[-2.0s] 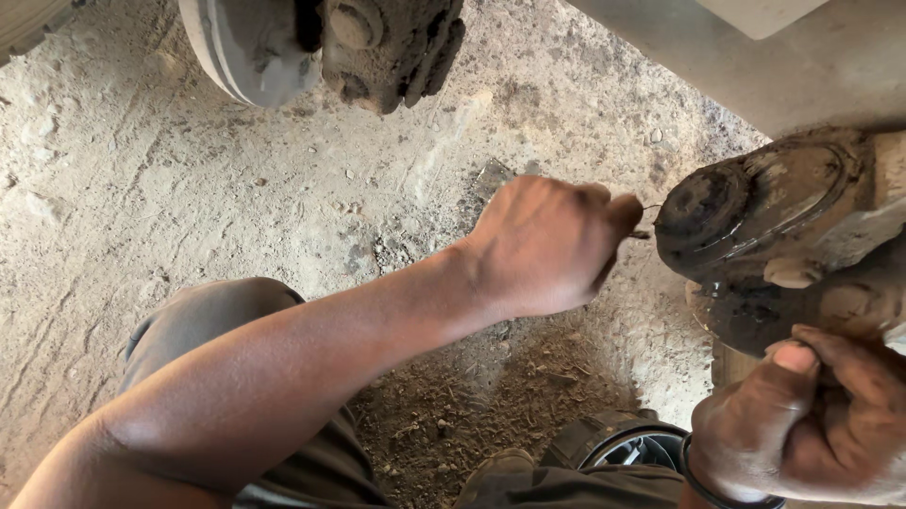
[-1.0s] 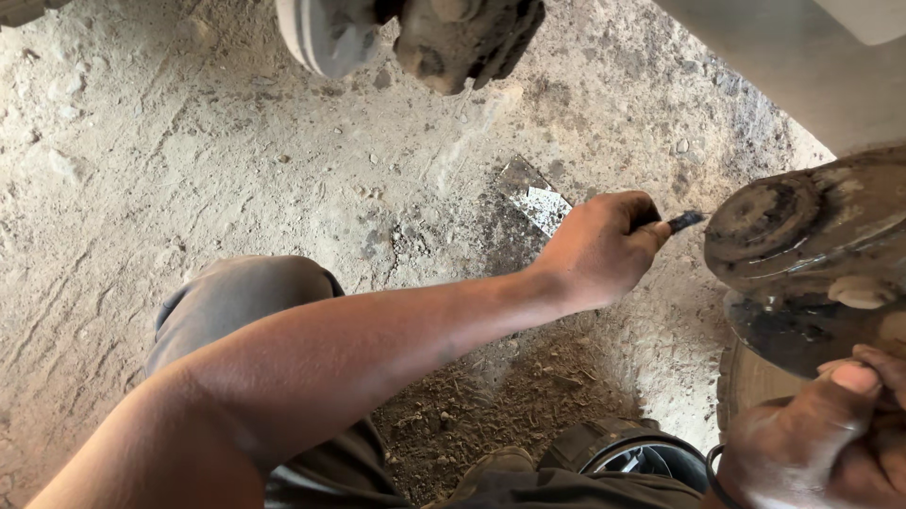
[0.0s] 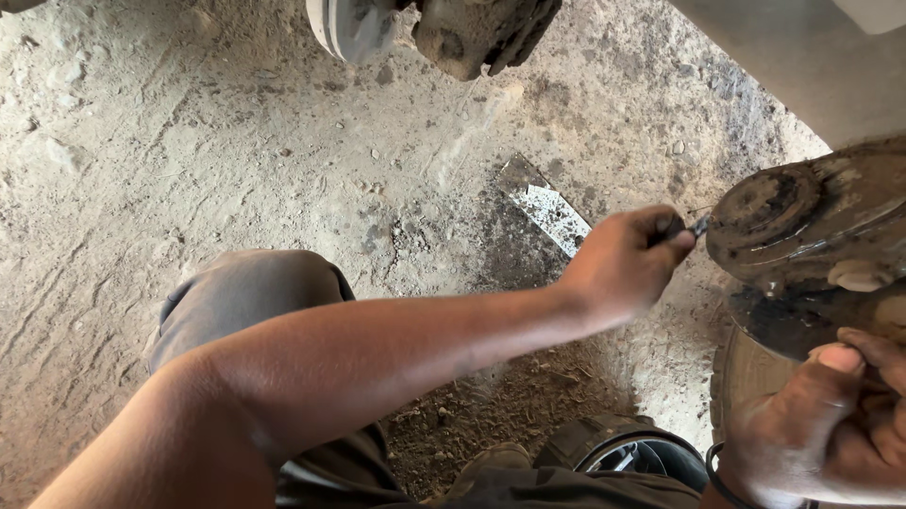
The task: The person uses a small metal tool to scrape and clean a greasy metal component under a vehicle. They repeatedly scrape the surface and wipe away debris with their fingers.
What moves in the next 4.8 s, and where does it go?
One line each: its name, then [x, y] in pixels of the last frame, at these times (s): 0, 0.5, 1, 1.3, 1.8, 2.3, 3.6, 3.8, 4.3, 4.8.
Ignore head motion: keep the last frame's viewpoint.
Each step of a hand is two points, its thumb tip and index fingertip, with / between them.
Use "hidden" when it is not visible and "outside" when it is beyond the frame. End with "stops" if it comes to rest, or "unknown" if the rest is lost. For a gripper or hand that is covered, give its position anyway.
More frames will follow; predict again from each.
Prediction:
small thin metal scraping tool: [697, 228] [679, 217] [702, 281] [708, 278] [695, 243] [692, 223] [692, 215] [684, 226] [711, 202] [742, 169]
left hand: [697, 234]/[693, 265] [673, 223]/[676, 253] [684, 295]/[678, 320] [690, 281]/[677, 303] [683, 246]/[681, 268] [678, 236]/[689, 243] [669, 207]/[671, 219] [648, 224]/[663, 229] [674, 201]/[689, 216] [719, 174]/[734, 179]
right hand: [828, 353]/[829, 344] [824, 354]/[828, 344] [829, 359]/[832, 348] [833, 360]/[834, 347] [832, 350]/[835, 339] [831, 358]/[834, 341] [847, 360]/[842, 341] stops

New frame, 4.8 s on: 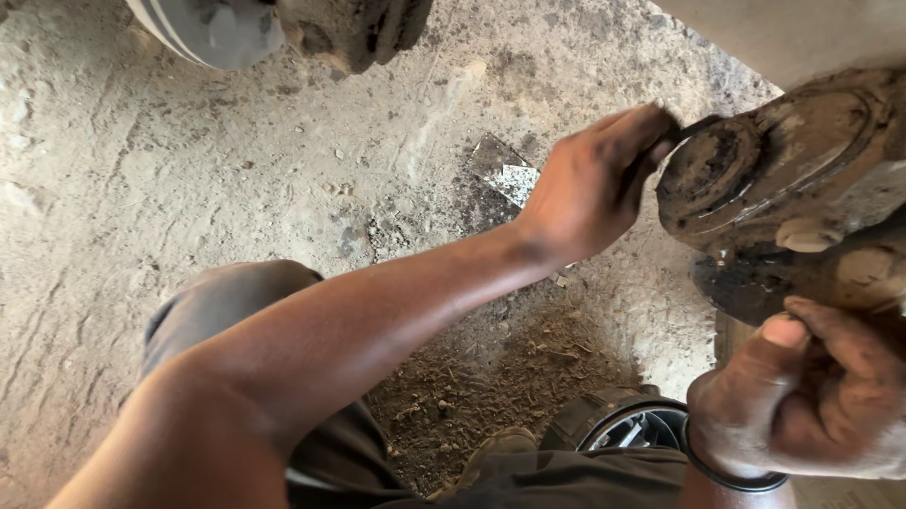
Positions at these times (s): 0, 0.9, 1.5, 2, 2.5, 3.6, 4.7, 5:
small thin metal scraping tool: [685, 133] [658, 249] [640, 250] [674, 257] [660, 222] [631, 215] [661, 158] [640, 174]
left hand: [662, 142]/[679, 144] [626, 252]/[638, 256] [602, 265]/[615, 270] [657, 279]/[657, 300] [656, 232]/[645, 258] [609, 230]/[611, 245] [639, 172]/[649, 186] [620, 177]/[628, 188]
right hand: [798, 329]/[801, 308] [807, 323]/[800, 303] [803, 320]/[794, 302] [795, 322]/[786, 308] [795, 311]/[785, 301] [794, 317]/[791, 304] [798, 317]/[786, 301] [785, 309]/[776, 300]

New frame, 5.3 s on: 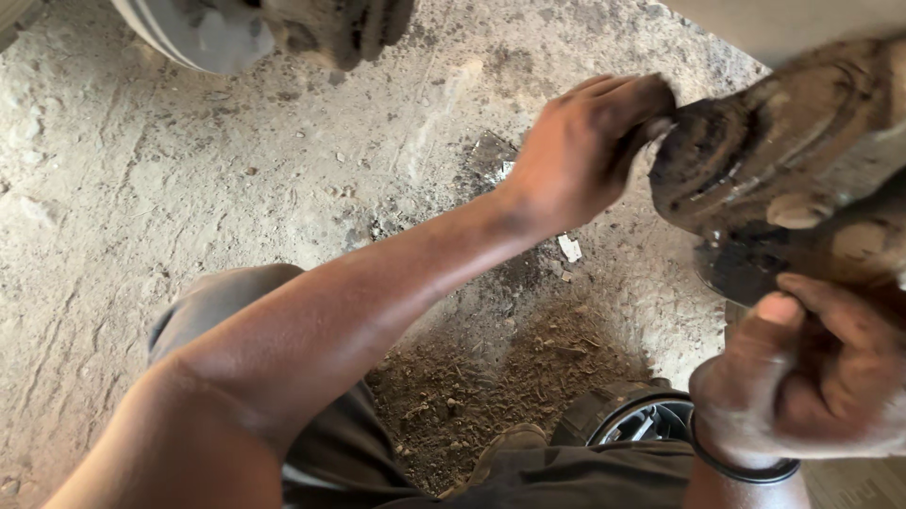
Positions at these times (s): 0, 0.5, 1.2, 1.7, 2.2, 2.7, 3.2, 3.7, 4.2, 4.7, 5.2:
small thin metal scraping tool: [677, 116] [658, 111] [725, 91] [826, 175] [747, 279] hidden hidden hidden hidden hidden hidden
left hand: [661, 119]/[659, 119] [643, 117]/[640, 133] [662, 98]/[703, 66] [788, 181]/[762, 176] [705, 242]/[690, 247] [647, 316]/[632, 319] [476, 274]/[475, 271] [465, 289]/[464, 289] [560, 266]/[541, 280] [670, 335]/[652, 348] [805, 153]/[792, 91]
right hand: [783, 302]/[784, 284] [799, 314]/[796, 296] [797, 310]/[798, 296] [788, 307]/[790, 293] [642, 316]/[694, 272] [804, 325]/[807, 301] [881, 346]/[874, 295] [872, 376]/[885, 328] [809, 363]/[819, 336] [728, 335]/[734, 310] outside

